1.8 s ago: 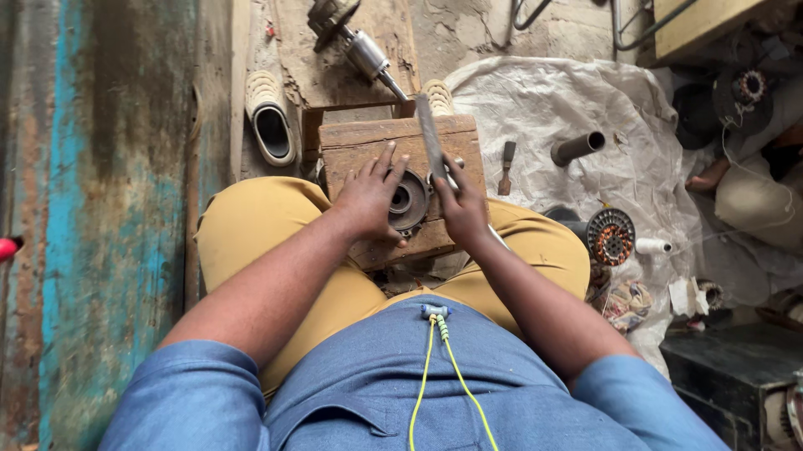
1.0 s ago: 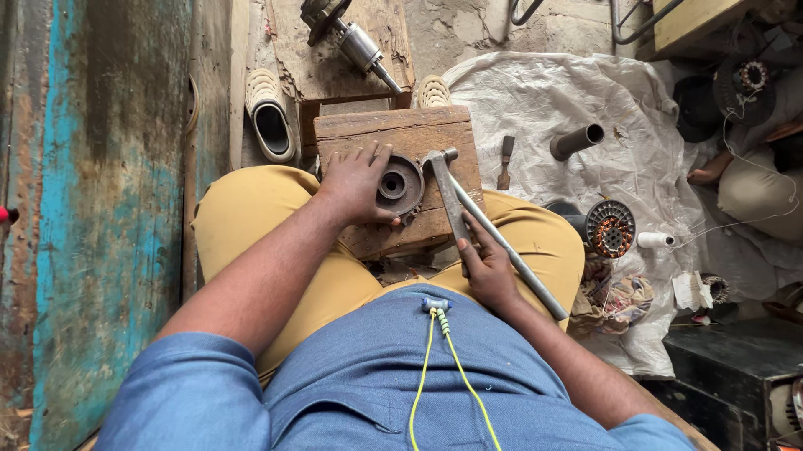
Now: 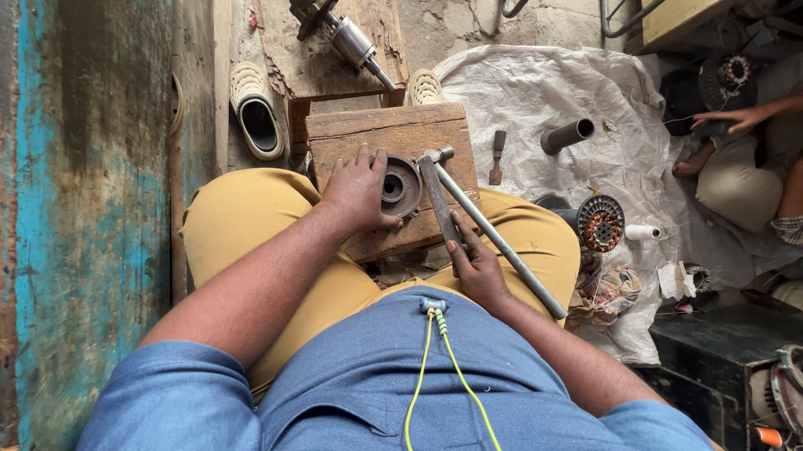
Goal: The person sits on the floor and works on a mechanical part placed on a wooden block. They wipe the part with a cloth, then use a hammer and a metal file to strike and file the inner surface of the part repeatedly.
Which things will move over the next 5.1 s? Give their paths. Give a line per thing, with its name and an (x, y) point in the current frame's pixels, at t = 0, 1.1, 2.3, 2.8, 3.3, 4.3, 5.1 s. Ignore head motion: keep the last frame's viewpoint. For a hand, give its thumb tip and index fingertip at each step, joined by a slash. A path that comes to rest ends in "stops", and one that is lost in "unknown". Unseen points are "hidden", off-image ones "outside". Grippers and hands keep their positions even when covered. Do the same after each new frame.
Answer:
flat metal file: (440, 210) (437, 208) (425, 197) (446, 171) (432, 203) (435, 205) (422, 176)
left hand: (397, 231)/(377, 149) (405, 228)/(379, 146) (379, 236)/(399, 147) (397, 234)/(397, 135) (410, 227)/(362, 142) (361, 211)/(395, 136) (386, 233)/(370, 140)
right hand: (448, 245)/(454, 213) (447, 246)/(451, 214) (429, 231)/(435, 198) (447, 213)/(458, 181) (436, 233)/(445, 201) (440, 238)/(446, 206) (426, 212)/(434, 178)

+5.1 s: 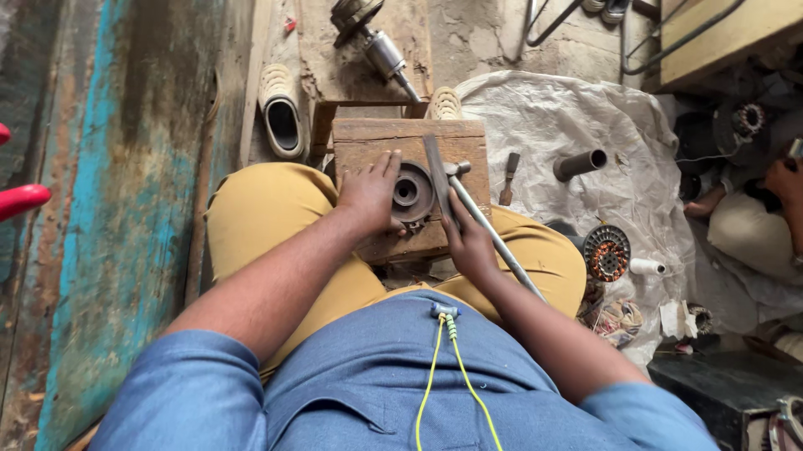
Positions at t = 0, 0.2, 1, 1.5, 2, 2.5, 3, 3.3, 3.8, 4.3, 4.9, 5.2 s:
flat metal file: (440, 185) (439, 188) (428, 158) (421, 215) (408, 212) (403, 208) (416, 200) (443, 185) (408, 209) (403, 197) (409, 178) (405, 204)
round toothed metal gear housing: (405, 193) (403, 194) (401, 198) (399, 196) (399, 196) (399, 196) (399, 196) (399, 196) (399, 196) (390, 200) stops
left hand: (401, 238)/(394, 148) (399, 239)/(394, 149) (395, 243)/(393, 151) (374, 146)/(354, 94) (403, 145)/(381, 166) (396, 112)/(356, 113) (379, 104)/(354, 104) (397, 129)/(383, 133) (389, 170)/(372, 161) (395, 133)/(371, 172) (368, 88)/(349, 94) (360, 80)/(348, 84)
right hand: (442, 220)/(452, 189) (440, 223)/(451, 191) (434, 195)/(441, 167) (442, 250)/(440, 221) (429, 256)/(424, 226) (420, 237)/(413, 208) (429, 229)/(426, 202) (449, 219)/(455, 192) (424, 246)/(424, 217) (370, 239)/(386, 168) (379, 214)/(401, 146) (375, 243)/(387, 171)

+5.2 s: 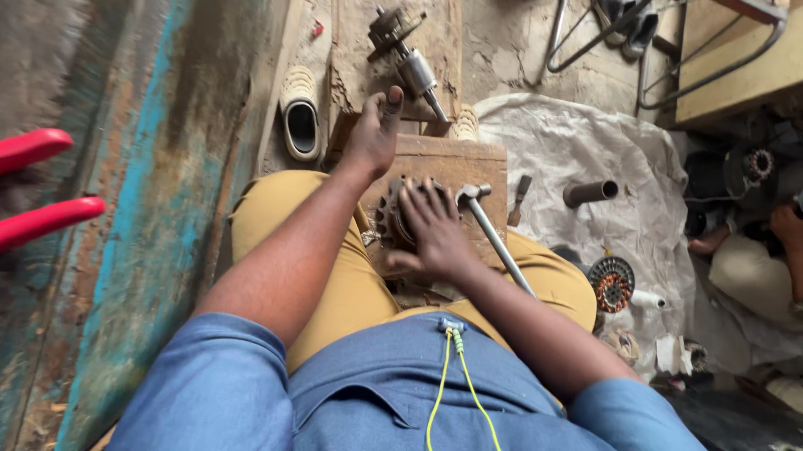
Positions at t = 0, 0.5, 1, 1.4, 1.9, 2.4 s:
flat metal file: (424, 223) (436, 185) (457, 195) (446, 198) (427, 223) (461, 179)
round toothed metal gear housing: (412, 214) (414, 210) (425, 212) (420, 217) (415, 211) (428, 209)
left hand: (395, 99)/(378, 98) (372, 88)/(366, 74) (353, 71)/(358, 65) (356, 74)/(359, 66) (355, 73)/(380, 75) (369, 77)/(378, 68)
right hand: (389, 260)/(409, 188) (401, 222)/(427, 155) (416, 224)/(448, 156) (410, 227)/(437, 160) (405, 265)/(417, 195) (422, 207)/(453, 142)

